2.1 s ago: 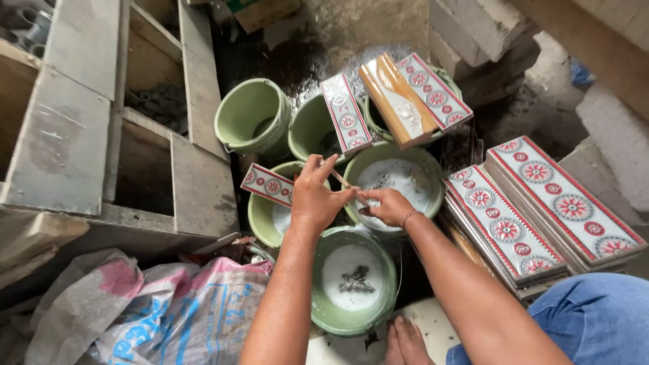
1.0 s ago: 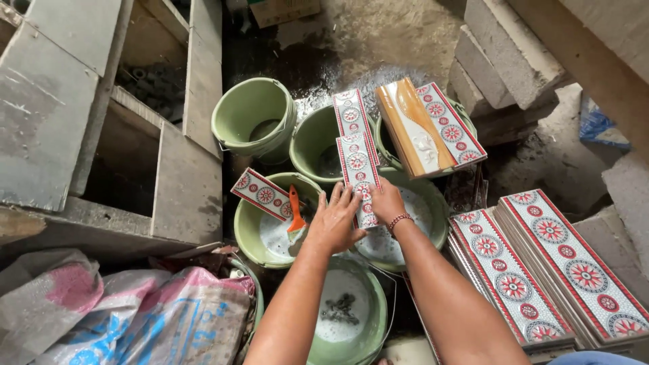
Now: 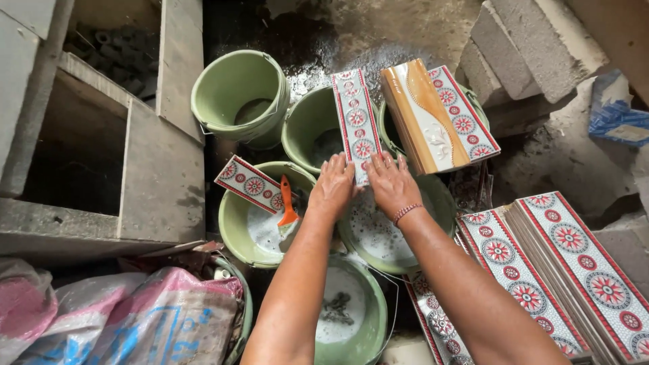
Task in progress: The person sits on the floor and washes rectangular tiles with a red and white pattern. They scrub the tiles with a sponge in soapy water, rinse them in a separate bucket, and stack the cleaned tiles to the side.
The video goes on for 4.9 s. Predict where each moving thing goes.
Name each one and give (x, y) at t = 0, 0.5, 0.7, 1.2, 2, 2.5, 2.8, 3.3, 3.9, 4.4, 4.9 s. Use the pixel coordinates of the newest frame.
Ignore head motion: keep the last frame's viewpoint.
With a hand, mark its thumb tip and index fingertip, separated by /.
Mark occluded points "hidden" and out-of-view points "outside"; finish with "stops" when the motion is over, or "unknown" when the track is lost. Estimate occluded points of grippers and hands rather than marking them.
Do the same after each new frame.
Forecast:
red and white patterned tile: (359, 135) (353, 118) stops
red and white patterned tile: (256, 187) (256, 187) (256, 187) (256, 187) (256, 187) (256, 187) (262, 196) (225, 223) (316, 292) (318, 291) (305, 314)
gray scrubbing sponge: (338, 308) (338, 308) (338, 308) (338, 308) (338, 308) (338, 308) (338, 308) (338, 308) (338, 308) (332, 312) (329, 341)
left hand: (360, 190)/(352, 164) (358, 169)/(348, 146) (358, 169)/(347, 145) (357, 171)/(348, 146) (358, 175)/(346, 143) (238, 188)/(216, 165) (240, 187)/(239, 183) (167, 235)/(167, 236) (268, 324)/(272, 320) (275, 332)/(272, 323) (300, 343)/(293, 329)
right hand: (377, 181)/(368, 165) (374, 162)/(365, 147) (370, 164)/(366, 146) (372, 156)/(367, 145) (374, 166)/(369, 143) (320, 222)/(307, 208) (313, 226)/(307, 215) (319, 225)/(325, 208) (376, 252)/(380, 244) (342, 330)/(344, 318) (339, 351)/(339, 347)

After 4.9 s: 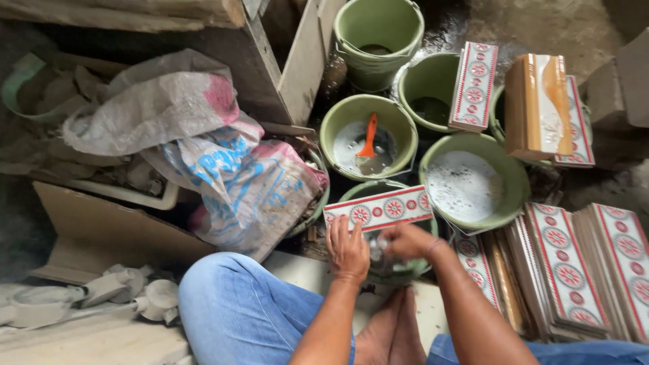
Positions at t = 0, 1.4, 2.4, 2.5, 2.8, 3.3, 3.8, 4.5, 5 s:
gray scrubbing sponge: (377, 246) (415, 193) (378, 193) (390, 206) (373, 199) (393, 207) (427, 195) (381, 204) (398, 205)
left hand: (360, 234)/(359, 221) (367, 235)/(362, 216) (367, 238)/(363, 217) (368, 239)/(363, 217) (367, 238)/(363, 218) (370, 241)/(363, 219) stops
right hand: (386, 254)/(384, 254) (397, 211)/(396, 194) (368, 212)/(365, 194) (385, 222)/(378, 205) (365, 219)/(358, 202) (387, 227)/(380, 210) (413, 210)/(413, 194) (375, 224)/(369, 208) (397, 217)/(393, 198)

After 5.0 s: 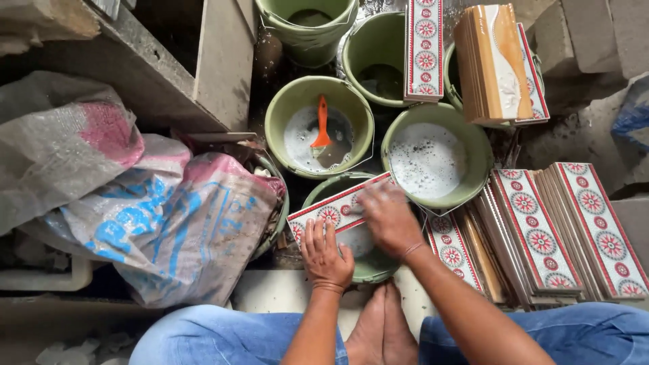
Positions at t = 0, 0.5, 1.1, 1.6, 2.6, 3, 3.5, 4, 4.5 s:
gray scrubbing sponge: (363, 200) (383, 181) (340, 197) (368, 198) (377, 174) (375, 182) (358, 183) (341, 206) (361, 192)
right hand: (363, 214)/(356, 194) (375, 192)/(375, 169) (332, 222)/(328, 200) (363, 224)/(350, 203) (366, 187)/(369, 164) (369, 192)/(372, 170) (349, 197)/(346, 175) (334, 226)/(329, 206) (355, 213)/(348, 192)

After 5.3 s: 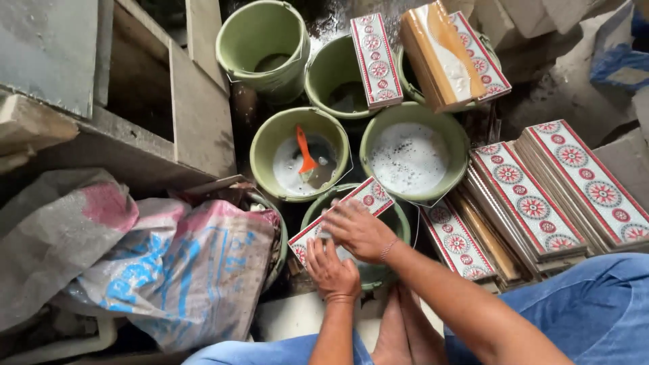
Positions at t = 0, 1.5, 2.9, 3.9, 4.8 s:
red and white patterned tile: (341, 222) (340, 222) (339, 220) (354, 226) (356, 231)
gray scrubbing sponge: (334, 218) (342, 223) (418, 204) (367, 212) (367, 212)
left hand: (343, 262)/(330, 239) (342, 263)/(327, 239) (346, 226)/(350, 227) (344, 274)/(334, 248) (361, 266)/(351, 246)
right hand: (334, 241)/(320, 223) (345, 241)/(328, 228) (414, 212)/(423, 201) (401, 228)/(400, 212) (412, 245)/(412, 224)

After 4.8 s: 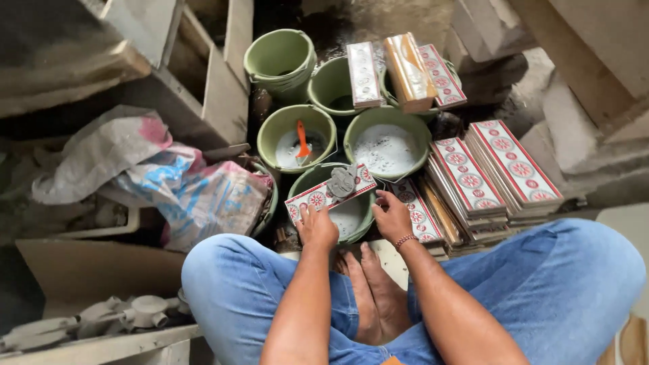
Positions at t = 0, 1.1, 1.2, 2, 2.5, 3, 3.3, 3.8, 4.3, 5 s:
gray scrubbing sponge: (342, 182) (356, 176) (337, 177) (348, 170) (345, 167) (352, 170) (334, 180) (324, 182) (318, 188) (338, 180)
left hand: (332, 223)/(326, 209) (323, 220)/(307, 196) (323, 219)/(308, 196) (322, 221)/(308, 197) (321, 221)/(306, 197) (319, 222)/(306, 196) (319, 222)/(302, 196) (321, 223)/(296, 186) (317, 224)/(298, 185) (321, 224)/(301, 186)
right hand: (373, 206)/(376, 192) (343, 187)/(346, 171) (326, 191)/(326, 176) (338, 179)/(342, 161) (334, 172)/(338, 158) (343, 180)/(346, 159) (323, 196)/(321, 180) (315, 193)/(313, 184) (318, 191)/(311, 183) (334, 189)/(331, 171)

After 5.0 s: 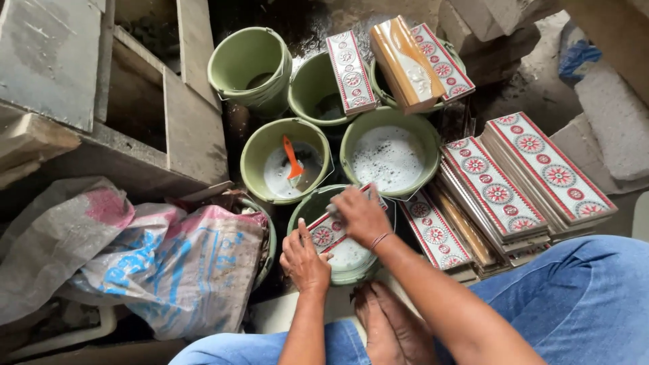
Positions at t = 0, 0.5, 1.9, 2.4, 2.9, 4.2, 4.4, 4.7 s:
red and white patterned tile: (339, 222) (336, 225) (340, 218) (339, 217) (338, 215) (329, 213) (335, 206) (330, 211)
gray scrubbing sponge: (341, 207) (341, 210) (332, 216) (332, 221) (332, 228) (349, 195) (322, 215) (365, 183)
left hand: (329, 257)/(300, 222) (329, 255)/(300, 224) (330, 256)/(298, 222) (323, 258)/(307, 227) (315, 255)/(311, 232) (304, 238)/(312, 224) (300, 238)/(303, 231) (306, 236)/(307, 229)
right hand: (338, 219)/(332, 199) (345, 215)/(339, 201) (322, 233)/(314, 216) (321, 245)/(313, 225) (327, 246)/(310, 236) (359, 204)/(340, 189) (305, 236)/(295, 222) (380, 196)/(353, 177)

